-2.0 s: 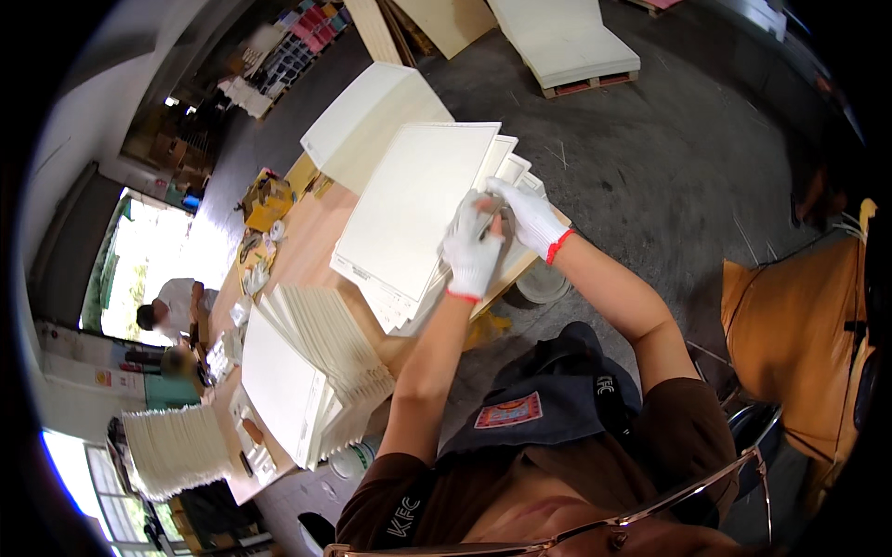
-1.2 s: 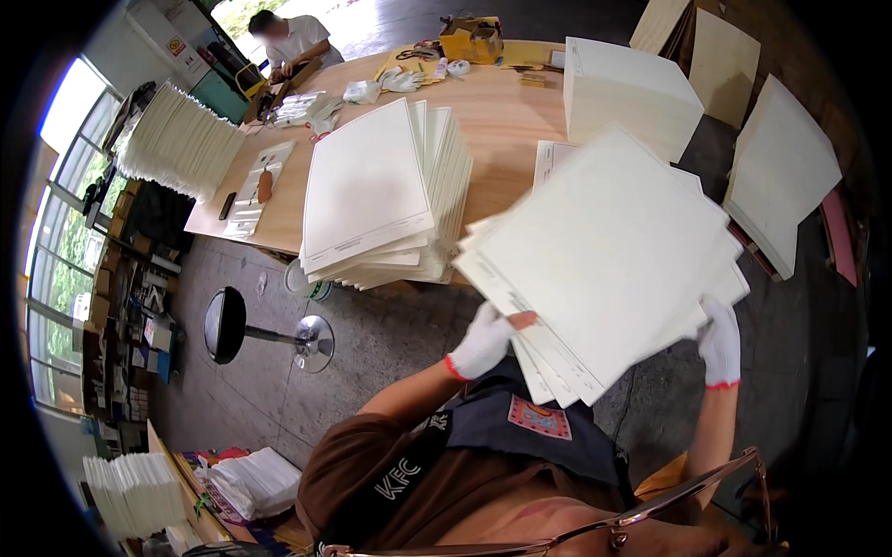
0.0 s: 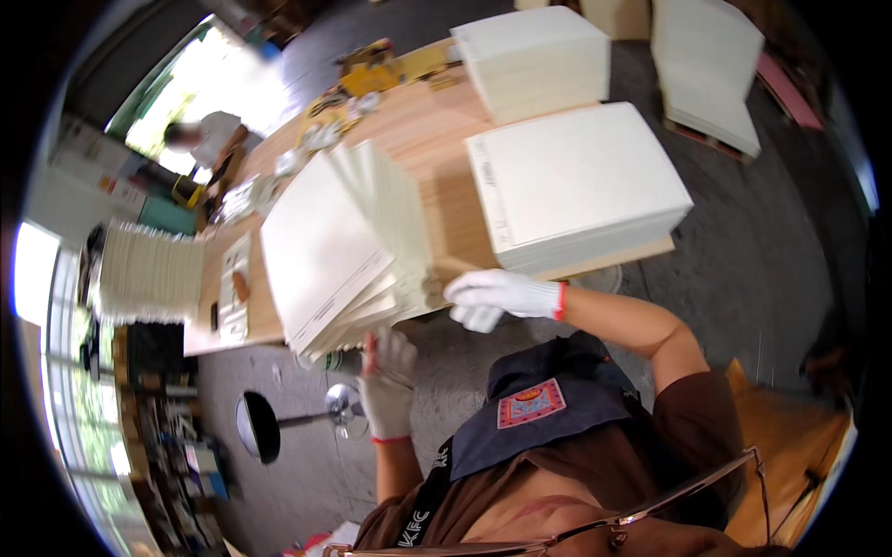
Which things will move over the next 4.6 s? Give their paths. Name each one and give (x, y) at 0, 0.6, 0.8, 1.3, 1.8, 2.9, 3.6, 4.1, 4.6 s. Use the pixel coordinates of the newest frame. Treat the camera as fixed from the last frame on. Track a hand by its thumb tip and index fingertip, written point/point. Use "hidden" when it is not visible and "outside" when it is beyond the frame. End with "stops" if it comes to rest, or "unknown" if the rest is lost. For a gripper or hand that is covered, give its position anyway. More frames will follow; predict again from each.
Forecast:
left hand: (397, 351)/(393, 326) (626, 185)/(632, 175) (624, 182)/(628, 174) (632, 192)/(635, 173) (642, 185)/(647, 166) (642, 196)/(646, 175) (636, 195)/(654, 170) (639, 178)/(643, 152) (641, 196)/(642, 173)
right hand: (458, 290)/(452, 295) (663, 191)/(678, 200) (659, 183)/(675, 182) (672, 157)/(663, 171) (669, 159)/(664, 168) (671, 159)/(664, 168) (674, 177)/(675, 189) (660, 178)/(666, 177) (670, 163)/(662, 163)

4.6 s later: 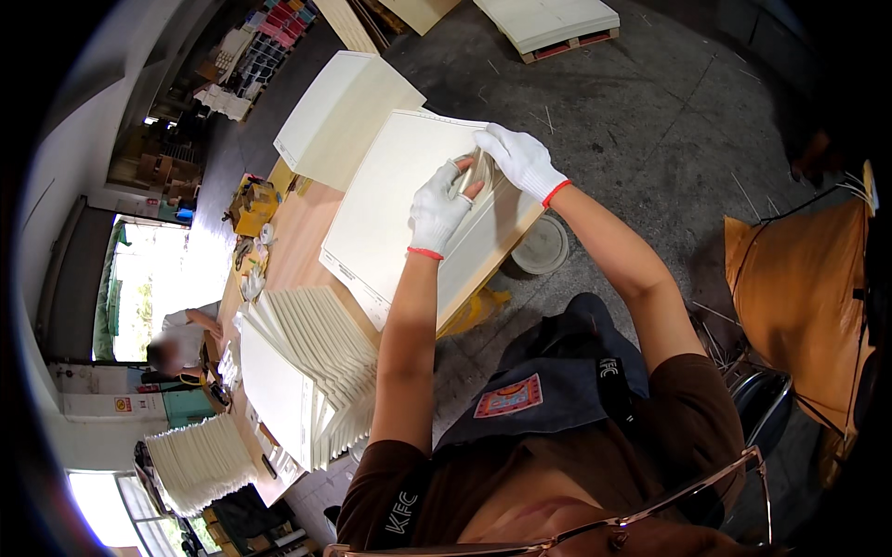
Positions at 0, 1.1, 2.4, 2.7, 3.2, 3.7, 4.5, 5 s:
right hand: (478, 135)/(482, 135) (479, 138)/(488, 136) (480, 138)/(490, 140) (502, 150)/(520, 151) (481, 156)/(491, 145) (484, 140)/(490, 141) stops

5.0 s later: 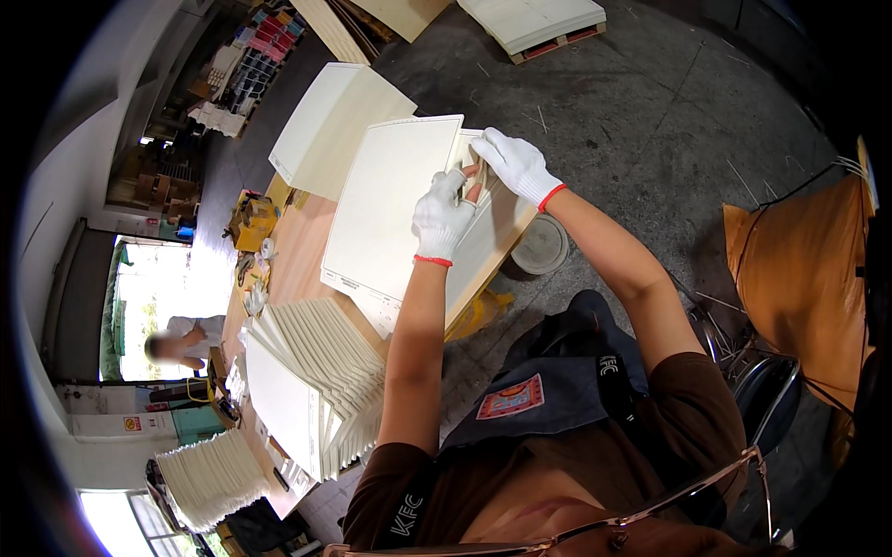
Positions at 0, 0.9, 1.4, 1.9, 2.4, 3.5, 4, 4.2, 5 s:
bundle of white paper sheets: (393, 209) (411, 223) (345, 319) (277, 410) stops
left hand: (475, 188)/(472, 168) (420, 323)/(441, 298) (389, 396)/(379, 385) (308, 434)/(310, 428) (401, 425)/(395, 404) (465, 192)/(463, 174) (467, 187)/(457, 165) (473, 194)/(464, 173) (476, 194)/(465, 176)
right hand: (476, 144)/(484, 143) (505, 187)/(501, 192) (416, 204)/(418, 213) (300, 389)/(317, 385) (405, 332)/(408, 334) (464, 145)/(479, 154) stops

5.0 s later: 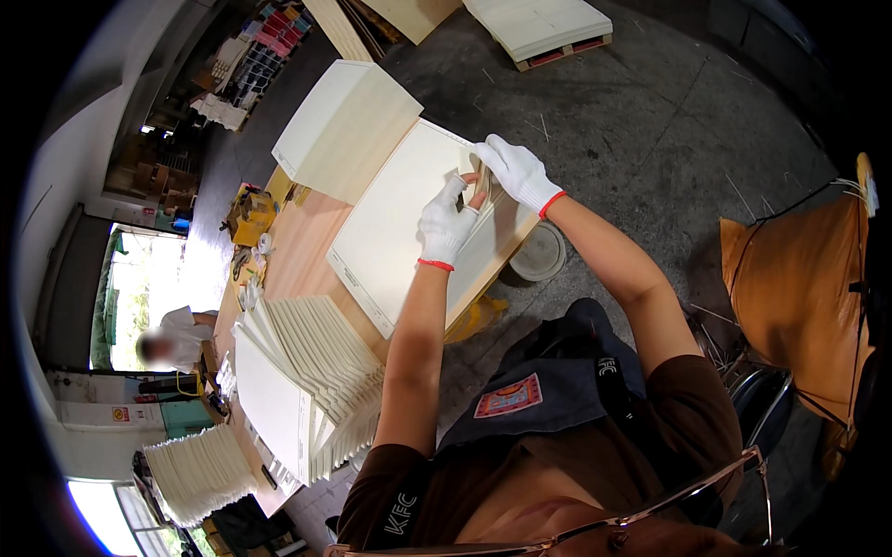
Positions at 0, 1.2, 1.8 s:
right hand: (479, 150)/(486, 153) (500, 149)/(513, 151) (479, 164)/(488, 155)

